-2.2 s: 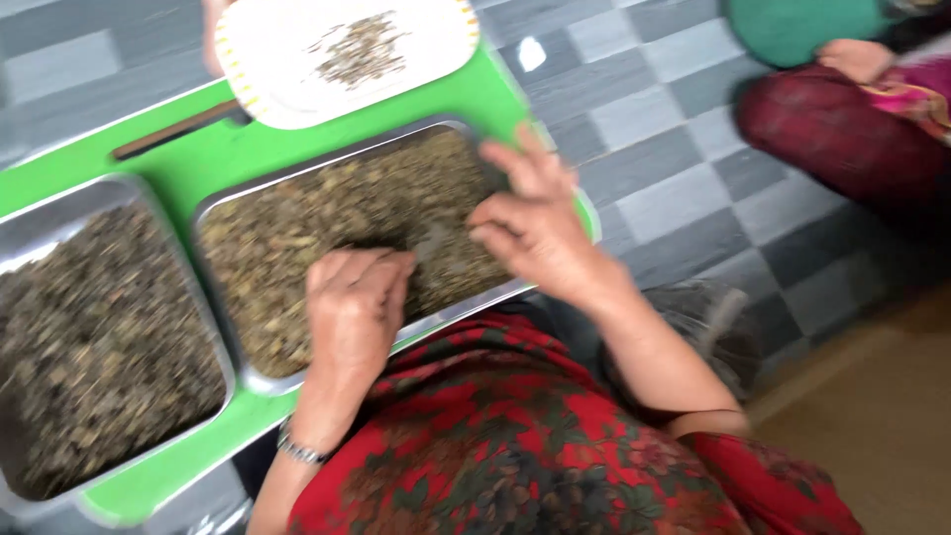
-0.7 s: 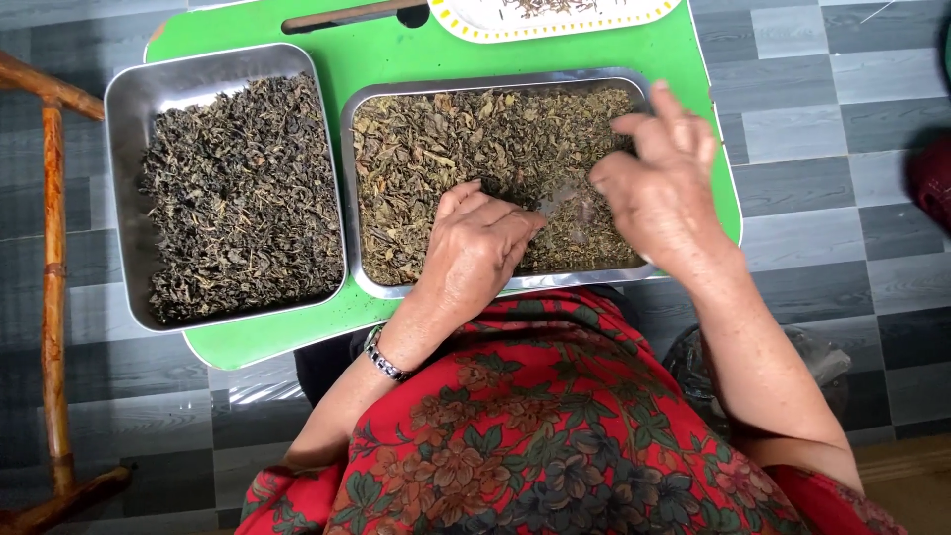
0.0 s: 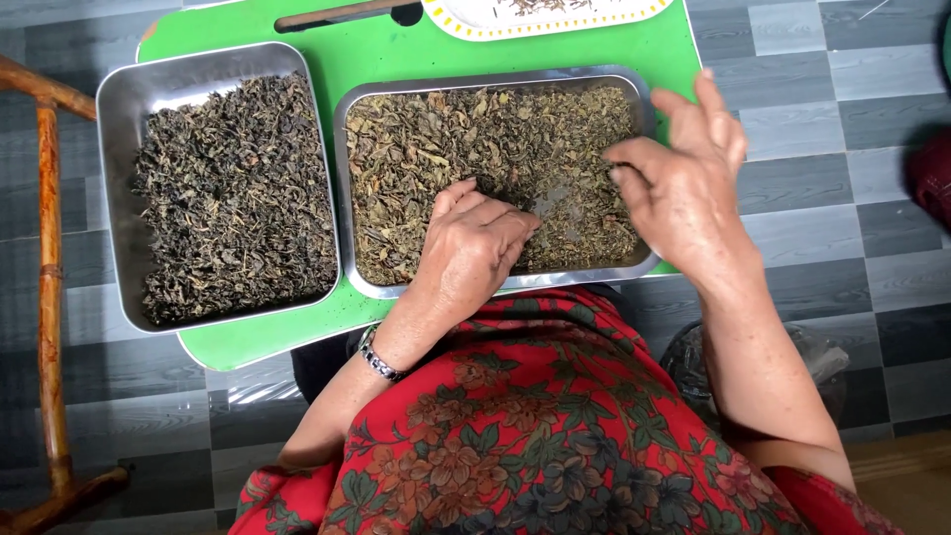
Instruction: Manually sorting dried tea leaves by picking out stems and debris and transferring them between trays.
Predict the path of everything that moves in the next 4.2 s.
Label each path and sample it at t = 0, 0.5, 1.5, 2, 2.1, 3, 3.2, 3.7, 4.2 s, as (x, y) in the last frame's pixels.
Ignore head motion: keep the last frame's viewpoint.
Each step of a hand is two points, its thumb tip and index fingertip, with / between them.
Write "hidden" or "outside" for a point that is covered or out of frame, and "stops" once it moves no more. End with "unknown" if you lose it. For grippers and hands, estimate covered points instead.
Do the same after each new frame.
left hand: (525, 230)/(536, 225) (526, 225)/(537, 224) (479, 202)/(491, 155) (484, 203)/(499, 160) (487, 202)/(501, 159) (501, 205)/(510, 168) (510, 212)/(519, 174) (541, 227)/(533, 190) (532, 219)/(528, 214)
right hand: (617, 177)/(609, 161) (572, 181)/(578, 158) (580, 169)/(570, 163) (576, 197)/(579, 192) (583, 189)/(594, 182) (575, 187)/(579, 174) (576, 178)/(569, 185) (548, 196)/(535, 213) (538, 200)/(544, 221)

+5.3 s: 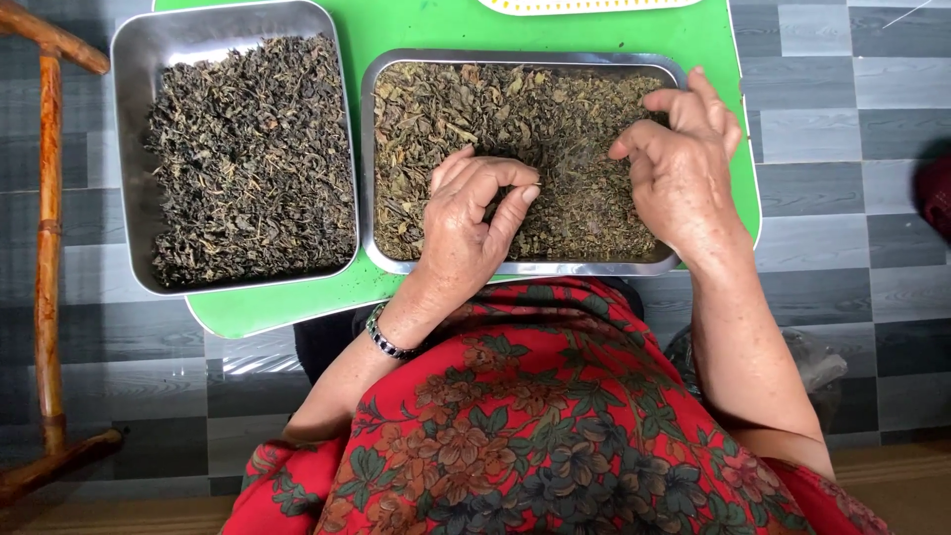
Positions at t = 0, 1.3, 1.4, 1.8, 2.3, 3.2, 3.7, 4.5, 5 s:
left hand: (532, 187)/(530, 186) (541, 193)/(539, 196) (538, 197)/(544, 203) (546, 203)/(562, 191) (319, 146)/(300, 130) (580, 197)/(580, 192) (325, 160)/(320, 172) (261, 183)/(253, 189) (258, 184)/(256, 186)
right hand: (658, 161)/(618, 157) (587, 174)/(591, 169) (580, 181)/(580, 183) (571, 205)/(570, 201) (584, 193)/(578, 189) (583, 198)/(580, 198) (620, 154)/(619, 155) (576, 171)/(573, 171) (570, 182)/(573, 185)

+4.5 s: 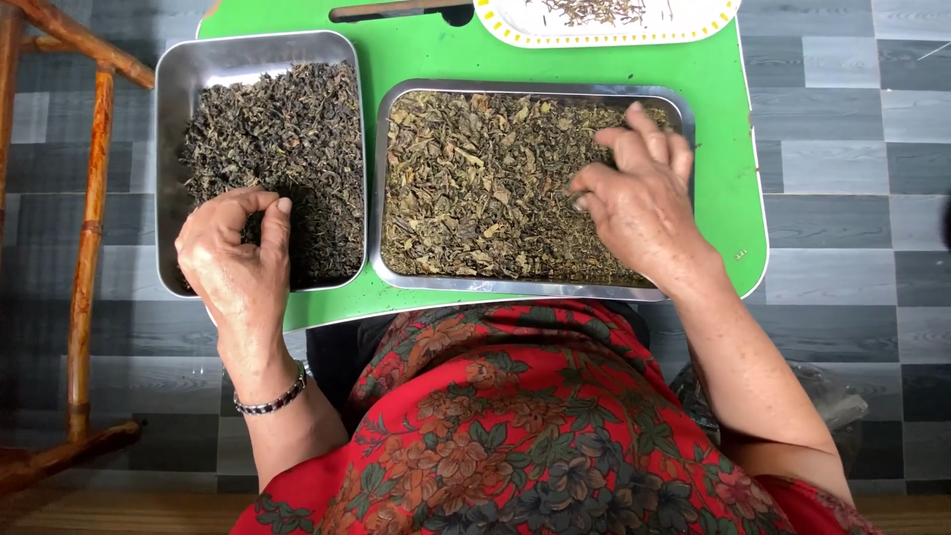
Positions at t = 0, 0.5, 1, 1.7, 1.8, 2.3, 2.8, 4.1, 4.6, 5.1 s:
left hand: (284, 197)/(276, 203) (281, 198)/(278, 200) (282, 200)/(279, 200) (290, 198)/(286, 201) (288, 198)/(284, 201) (291, 198)/(286, 203) (291, 198)/(286, 201) (456, 232)/(472, 223) (594, 228)/(603, 217) (559, 218)/(568, 196)
right hand: (582, 197)/(579, 197) (577, 208)/(579, 211) (585, 203)/(594, 194) (557, 230)/(559, 230) (581, 212)/(583, 211) (554, 252)/(557, 247) (554, 246)/(558, 241) (595, 212)/(596, 216) (610, 216)/(605, 218) (612, 227)/(604, 227)

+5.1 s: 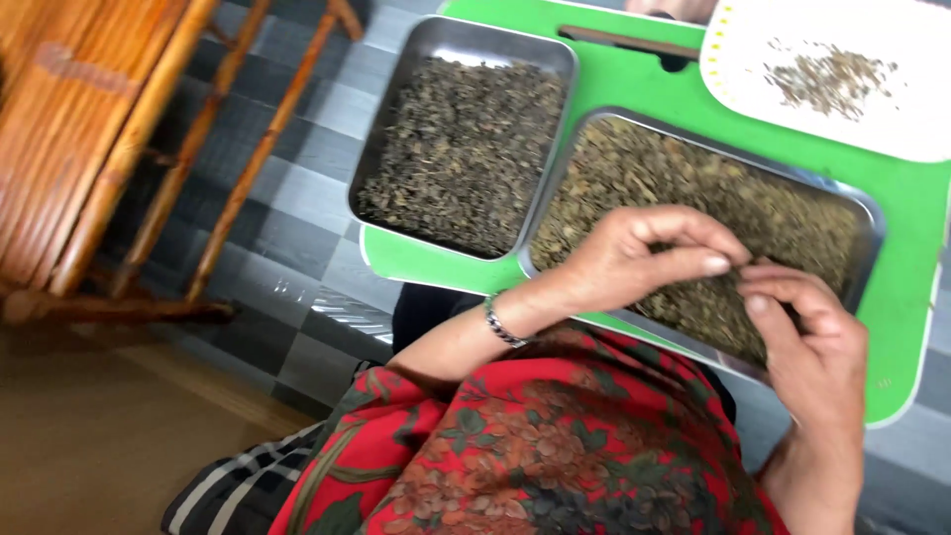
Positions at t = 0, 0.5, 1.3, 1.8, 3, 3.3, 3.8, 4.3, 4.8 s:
left hand: (721, 268)/(737, 250) (695, 262)/(711, 254) (451, 145)/(452, 139) (728, 256)/(730, 259) (773, 247)/(770, 247) (756, 237)/(759, 238) (749, 249)/(765, 248) (747, 240)/(768, 242) (676, 169)/(680, 161)
right hand: (753, 294)/(745, 292) (753, 287)/(752, 283) (777, 296)/(778, 301) (777, 299)/(777, 301) (784, 268)/(793, 258) (746, 258)/(768, 232) (752, 254)/(752, 251) (768, 258)/(763, 255) (762, 271)/(767, 270)

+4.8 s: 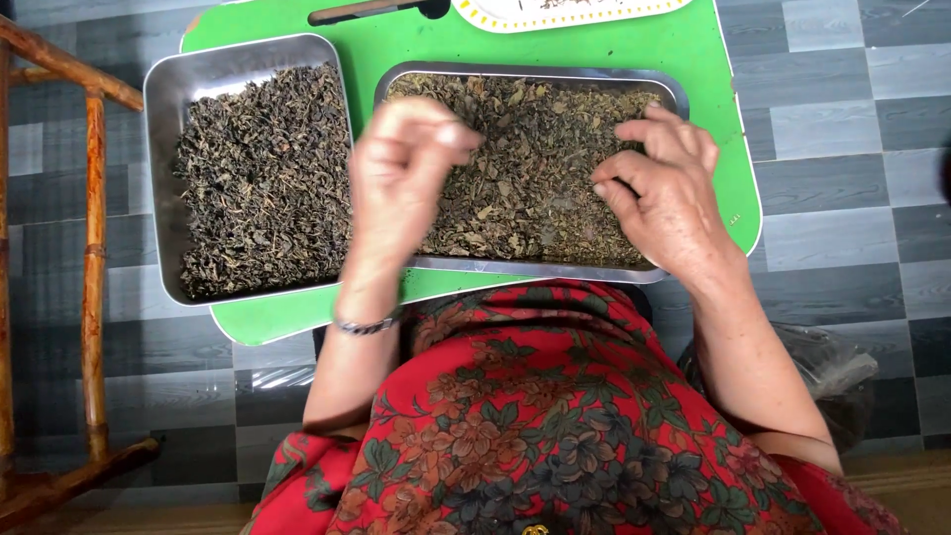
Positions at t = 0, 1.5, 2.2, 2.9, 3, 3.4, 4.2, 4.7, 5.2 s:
shallow steel tray of greenish tea leaves: (528, 171) (528, 171) (528, 171) (520, 167) (519, 167) (509, 165) (509, 178) stops
left hand: (456, 129)/(456, 119) (250, 195)/(250, 203) (412, 235)/(390, 225) (414, 245)/(397, 248) (413, 245)/(398, 250) (421, 264)/(402, 266) (418, 287)/(399, 283) (412, 280)/(395, 274) (540, 287)/(518, 282)
right hand: (600, 184)/(603, 182) (602, 180)/(609, 171) (628, 158)/(630, 165) (608, 200)/(607, 196) (605, 190)/(612, 201) (614, 181)/(611, 182) (577, 161)/(581, 153) (583, 168)/(586, 169) (543, 207)/(520, 176)

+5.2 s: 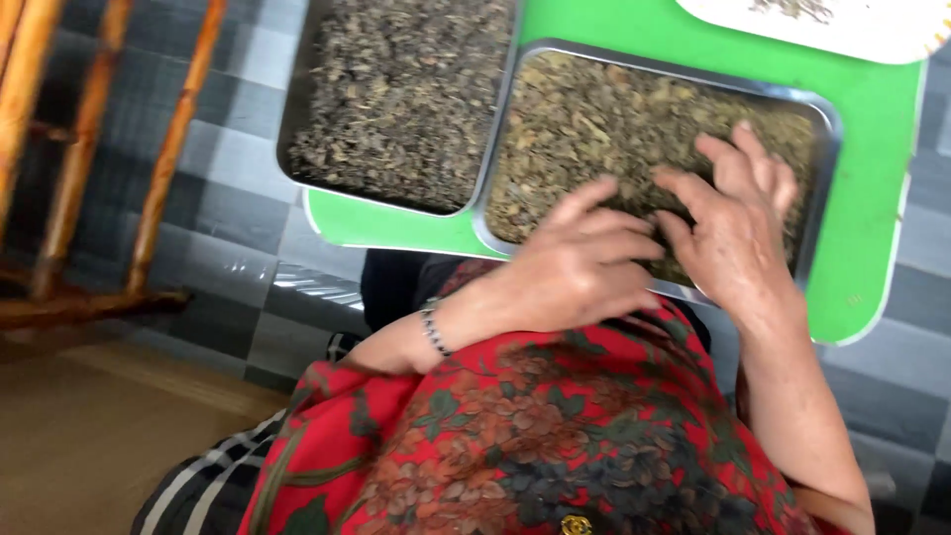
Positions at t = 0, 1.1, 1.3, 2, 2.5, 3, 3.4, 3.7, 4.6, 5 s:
left hand: (664, 295)/(637, 282) (658, 295)/(652, 280) (659, 294)/(652, 281) (655, 297)/(650, 284) (659, 294)/(656, 280) (655, 295)/(654, 282) (655, 296)/(653, 283) (654, 295)/(654, 282) (719, 224)/(742, 202) (721, 215)/(730, 208)
right hand: (666, 217)/(660, 177) (732, 200)/(737, 195) (731, 206)/(738, 201) (680, 204)/(687, 191) (681, 188)/(692, 130) (733, 192)/(738, 187) (711, 193)/(715, 188) (720, 198)/(712, 191) (716, 217)/(708, 218) (717, 222)/(705, 221)

